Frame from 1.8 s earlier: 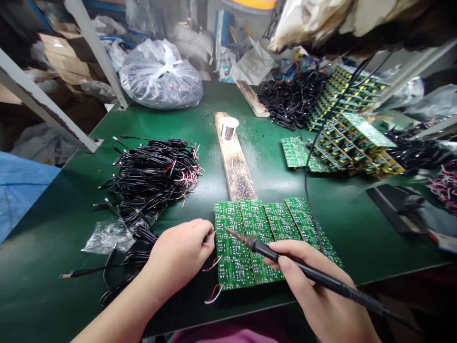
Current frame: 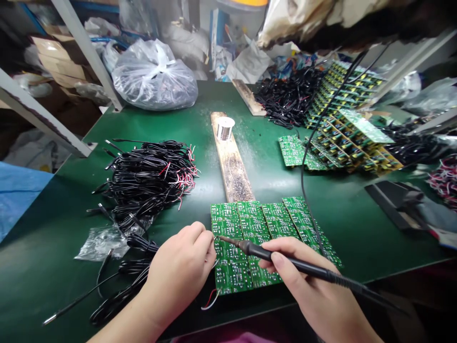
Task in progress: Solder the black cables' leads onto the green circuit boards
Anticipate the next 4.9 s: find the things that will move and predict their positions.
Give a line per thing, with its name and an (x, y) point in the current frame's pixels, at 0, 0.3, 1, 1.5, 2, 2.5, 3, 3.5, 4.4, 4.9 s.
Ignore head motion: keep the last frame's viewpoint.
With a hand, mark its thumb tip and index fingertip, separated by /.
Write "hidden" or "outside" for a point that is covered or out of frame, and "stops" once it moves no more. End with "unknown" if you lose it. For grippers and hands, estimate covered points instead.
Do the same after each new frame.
black soldering iron: (289, 261) (287, 252) (294, 259) (286, 260) (298, 261) (299, 259) (289, 202) (275, 200) (287, 214) (289, 267)
black cable with red and white leads: (131, 281) (131, 282) (131, 282) (131, 283) (131, 282) (131, 283) (166, 273) (132, 253) stops
black cable with red and white leads: (143, 245) (142, 246) (142, 245) (142, 245) (142, 245) (141, 246) (130, 236) (136, 239) stops
left hand: (209, 242)/(209, 246) (210, 241)/(209, 246) (210, 241)/(209, 248) (209, 241)/(208, 248) (209, 242)/(209, 248) (209, 242)/(209, 248) (200, 211)/(190, 228) (210, 233)/(209, 244) (208, 239)/(205, 246) (209, 236)/(206, 245)
right hand: (274, 254)/(264, 252) (277, 242)/(265, 246) (279, 248)/(269, 245) (273, 250)/(264, 249) (284, 251)/(273, 246) (285, 252)/(274, 246) (277, 199)/(270, 195) (261, 197)/(256, 193) (268, 209)/(260, 204) (273, 261)/(264, 255)

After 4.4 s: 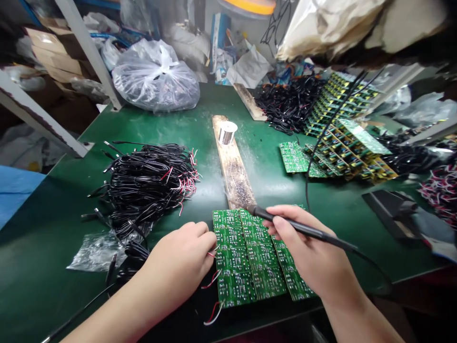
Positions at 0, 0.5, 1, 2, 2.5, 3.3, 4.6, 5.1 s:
black soldering iron: (294, 226) (298, 282) (301, 282) (256, 264) (240, 246) (292, 246) (285, 240) (279, 253)
black cable with red and white leads: (129, 269) (131, 268) (132, 266) (128, 272) (146, 277) (174, 283) stops
black cable with red and white leads: (136, 252) (138, 251) (139, 250) (136, 254) (126, 251) (132, 251) stops
left hand: (211, 248)/(207, 255) (211, 245)/(208, 255) (212, 245)/(208, 255) (212, 246)/(209, 254) (208, 242)/(208, 249) (209, 226)/(205, 234) (210, 222)/(208, 229) (210, 225)/(208, 231)
right hand: (275, 220)/(266, 214) (280, 275)/(271, 269) (283, 278)/(275, 268) (237, 268)/(236, 252) (226, 247)/(221, 231) (272, 237)/(266, 228) (270, 235)/(262, 226) (267, 251)/(258, 241)

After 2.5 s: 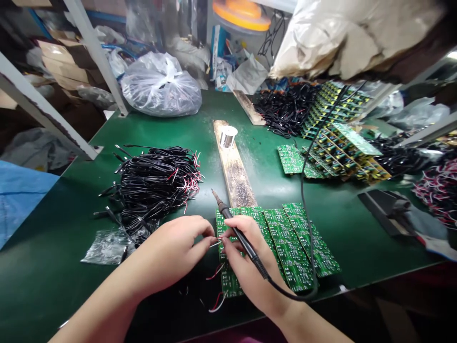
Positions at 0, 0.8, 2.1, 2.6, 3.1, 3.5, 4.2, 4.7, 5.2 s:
black soldering iron: (241, 238) (288, 237) (282, 231) (277, 244) (277, 245) (292, 220) (293, 230) (290, 242) (281, 241)
black cable with red and white leads: (153, 267) (176, 274) stops
black cable with red and white leads: (139, 242) (144, 243) (143, 243) (145, 241) (144, 243) (144, 242) (143, 243) (148, 248) (151, 248)
left hand: (212, 235)/(212, 243) (212, 222)/(208, 230) (213, 219)/(211, 225) (213, 222)/(211, 228) (212, 222)/(211, 228) (212, 222)/(211, 228) (214, 221)/(213, 225) (215, 221)/(213, 229) (215, 222)/(213, 231)
right hand: (229, 240)/(224, 225) (270, 230)/(265, 222) (269, 228)/(261, 220) (266, 243)/(258, 233) (265, 243)/(256, 234) (279, 217)/(272, 209) (282, 225)/(273, 221) (276, 238)/(267, 230) (269, 238)/(259, 229)

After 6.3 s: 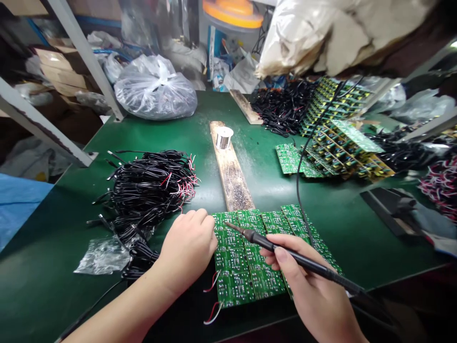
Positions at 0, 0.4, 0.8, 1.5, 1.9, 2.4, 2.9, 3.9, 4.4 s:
black soldering iron: (289, 254) (317, 270) (351, 287) (357, 298) (350, 301) (376, 315) (362, 310) (360, 309) (347, 302)
black cable with red and white leads: (139, 260) (143, 275) stops
bunch of black cables: hidden (157, 184) (147, 201) (143, 232) (137, 238) (153, 240) (158, 261) (134, 212) (175, 285)
left hand: (211, 228)/(209, 236) (187, 199)/(177, 192) (160, 199)/(162, 198) (149, 227)/(151, 222) (138, 230)/(146, 219) (186, 220)/(182, 220) (193, 219)/(183, 237) (151, 169)/(152, 171) (195, 235)/(192, 230)
right hand: (277, 252)/(268, 240) (312, 272)/(298, 258) (347, 283)/(327, 269) (350, 296)/(332, 278) (340, 295)/(324, 278) (364, 307)/(341, 288) (358, 309)/(334, 287) (360, 307)/(338, 286) (343, 298)/(327, 280)

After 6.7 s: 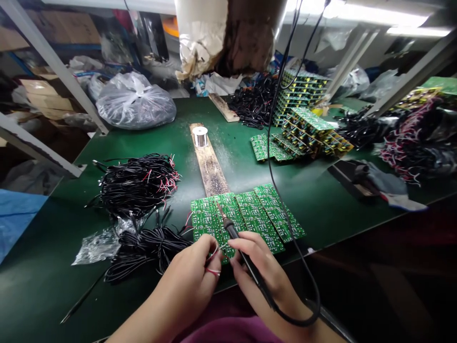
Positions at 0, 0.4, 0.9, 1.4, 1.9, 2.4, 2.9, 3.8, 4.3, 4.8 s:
black soldering iron: (244, 256) (246, 257) (306, 274) (312, 295) (306, 295) (307, 295) (315, 289) (319, 286) (318, 284) (312, 276)
bunch of black cables: (208, 259) (212, 265) (218, 264) (219, 267) (220, 267) (220, 267) (219, 267) (216, 271) (221, 278) (221, 276)
left hand: (218, 254)/(217, 263) (222, 258)/(221, 267) (221, 255)/(219, 262) (220, 258)/(217, 266) (219, 259)/(217, 266) (218, 259)/(217, 266) (218, 259)/(217, 266) (220, 260)/(220, 264) (224, 266)/(226, 268) (224, 265)/(228, 266)
right hand: (241, 262)/(230, 243) (240, 262)/(229, 246) (294, 269)/(284, 258) (296, 288)/(286, 279) (290, 287)/(281, 279) (293, 289)/(282, 278) (301, 281)/(291, 272) (302, 280)/(293, 270) (301, 278)/(292, 269) (295, 266)/(285, 268)

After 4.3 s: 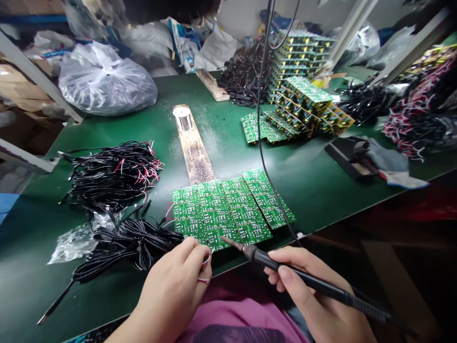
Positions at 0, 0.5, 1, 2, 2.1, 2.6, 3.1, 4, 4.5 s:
black soldering iron: (300, 276) (294, 268) (292, 265) (294, 276) (294, 277) (302, 276) (303, 277) (227, 229) (218, 232)
bunch of black cables: (202, 270) (202, 268) (201, 267) (202, 268) (202, 267) (202, 267) (202, 267) (180, 243) (179, 239)
left hand: (205, 258)/(208, 259) (205, 256)/(210, 257) (203, 255)/(208, 258) (203, 255)/(206, 257) (203, 255)/(206, 259) (202, 257)/(206, 259) (203, 255)/(207, 257) (194, 240)/(202, 247) (192, 236)/(199, 239)
right hand: (283, 269)/(273, 260) (276, 257)/(267, 259) (274, 256)/(265, 258) (273, 269)/(263, 262) (273, 268)/(263, 261) (283, 268)/(272, 261) (285, 268)/(273, 262) (214, 236)/(208, 218) (212, 238)/(197, 223)

